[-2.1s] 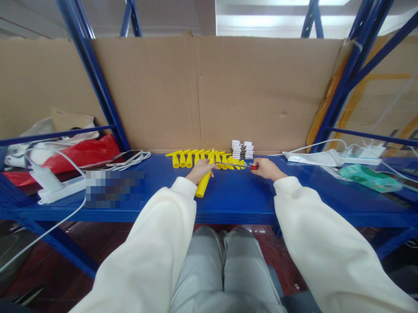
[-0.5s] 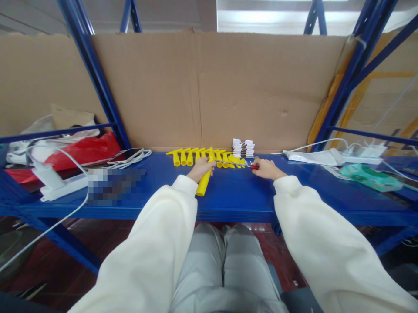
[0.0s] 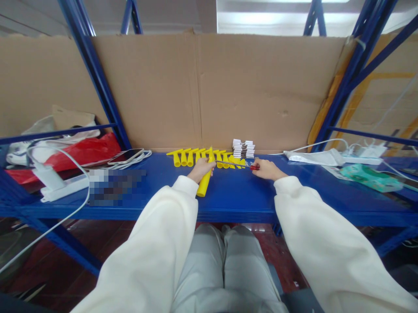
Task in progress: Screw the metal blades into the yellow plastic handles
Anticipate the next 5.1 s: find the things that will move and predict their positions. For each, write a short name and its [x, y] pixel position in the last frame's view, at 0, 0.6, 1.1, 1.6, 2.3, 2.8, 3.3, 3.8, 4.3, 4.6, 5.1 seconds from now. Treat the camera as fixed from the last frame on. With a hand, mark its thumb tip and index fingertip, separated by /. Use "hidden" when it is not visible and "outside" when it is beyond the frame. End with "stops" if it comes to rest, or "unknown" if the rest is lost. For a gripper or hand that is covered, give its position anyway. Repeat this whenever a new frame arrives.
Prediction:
yellow plastic T-shaped scraper handle: [207, 175] [207, 175] [208, 175] [208, 174] [208, 174] [207, 174] [207, 175] [207, 175] [210, 176] [219, 176] [230, 177]
red-handled screwdriver: [246, 166] [246, 166] [246, 167] [246, 167] [246, 167] [247, 168] [246, 167] [247, 165] [244, 174] stops
left hand: [216, 167]/[214, 165] [215, 167]/[214, 165] [216, 168]/[213, 165] [215, 168]/[214, 165] [215, 167]/[215, 164] [215, 168]/[214, 165] [216, 167]/[214, 164] [215, 167]/[213, 165] [219, 168]/[219, 165] [229, 168]/[229, 167] [239, 171]/[239, 170]
right hand: [254, 171]/[253, 169] [255, 171]/[254, 170] [254, 171]/[254, 170] [255, 172]/[254, 171] [254, 172]/[253, 170] [255, 172]/[253, 170] [255, 171]/[253, 169] [256, 170]/[254, 169] [251, 176]/[248, 174] [240, 167]/[239, 166] [242, 165]/[241, 166]

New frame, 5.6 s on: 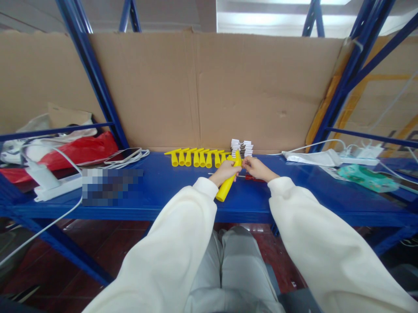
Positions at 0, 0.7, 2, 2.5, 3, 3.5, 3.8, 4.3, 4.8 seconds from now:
yellow plastic T-shaped scraper handle: [230, 177] [229, 177] [236, 171] [209, 169] [209, 172] stops
red-handled screwdriver: [241, 177] [241, 177] [241, 177] [241, 177] [241, 177] [241, 177] [241, 177] [243, 176] [246, 166]
left hand: [239, 172]/[239, 171] [237, 170]/[237, 170] [242, 165]/[243, 160] [214, 158]/[210, 151] [216, 160]/[211, 153] [217, 160]/[211, 153] [210, 159]/[206, 152] [212, 163]/[209, 155] [213, 164]/[210, 157]
right hand: [244, 165]/[241, 166] [258, 165]/[254, 167] [256, 163]/[251, 163] [244, 167]/[241, 172] [247, 166]/[247, 171] [249, 165]/[244, 169] [246, 170]/[247, 173] [248, 180]/[250, 178] [252, 171]/[253, 169]

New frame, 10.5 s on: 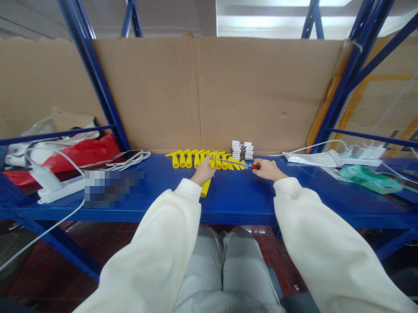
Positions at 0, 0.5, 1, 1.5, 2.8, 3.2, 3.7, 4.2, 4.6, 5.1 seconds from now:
yellow plastic T-shaped scraper handle: [208, 177] [208, 177] [209, 177] [208, 177] [208, 176] [208, 177] [208, 176] [208, 176] [210, 174] [220, 176]
red-handled screwdriver: [246, 165] [245, 165] [245, 167] [245, 167] [246, 167] [246, 166] [246, 166] [248, 171] [246, 176] [245, 172]
left hand: [215, 168]/[214, 159] [215, 168]/[214, 159] [215, 168]/[214, 160] [215, 168]/[214, 160] [214, 168]/[214, 160] [215, 168]/[214, 160] [215, 168]/[214, 160] [215, 167]/[214, 159] [216, 165]/[216, 154] [228, 172]/[233, 161]
right hand: [254, 170]/[254, 169] [254, 170]/[253, 170] [254, 171]/[254, 169] [254, 171]/[254, 169] [254, 172]/[254, 170] [254, 172]/[254, 171] [254, 172]/[253, 171] [257, 176]/[255, 175] [254, 179]/[251, 176] [236, 163]/[236, 163]

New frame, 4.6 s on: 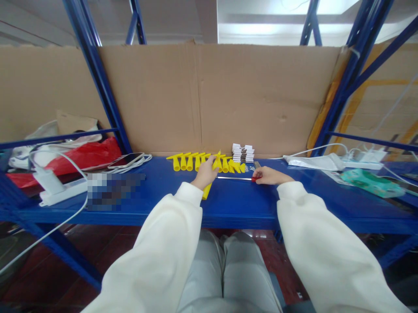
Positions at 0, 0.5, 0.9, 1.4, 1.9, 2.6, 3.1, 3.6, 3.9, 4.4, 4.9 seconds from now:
yellow plastic T-shaped scraper handle: [211, 177] [221, 179] [222, 179] [222, 179] [221, 180] [219, 179] [219, 179] [219, 178] [218, 178] [219, 179] [237, 171]
left hand: [217, 168]/[217, 157] [229, 175]/[234, 164] [229, 174]/[235, 164] [230, 174]/[236, 164] [231, 174]/[235, 163] [227, 170]/[229, 160] [228, 171]/[229, 160] [227, 170]/[229, 159] [227, 170]/[229, 159] [227, 170]/[229, 159] [245, 161]/[245, 157]
right hand: [255, 182]/[252, 179] [237, 166]/[237, 166] [236, 166]/[237, 167] [234, 166]/[238, 167] [234, 165]/[238, 166] [253, 159]/[254, 162] [255, 170]/[255, 172] [258, 170]/[254, 172] [256, 170]/[254, 172] [247, 172]/[254, 177] [255, 168]/[255, 172]

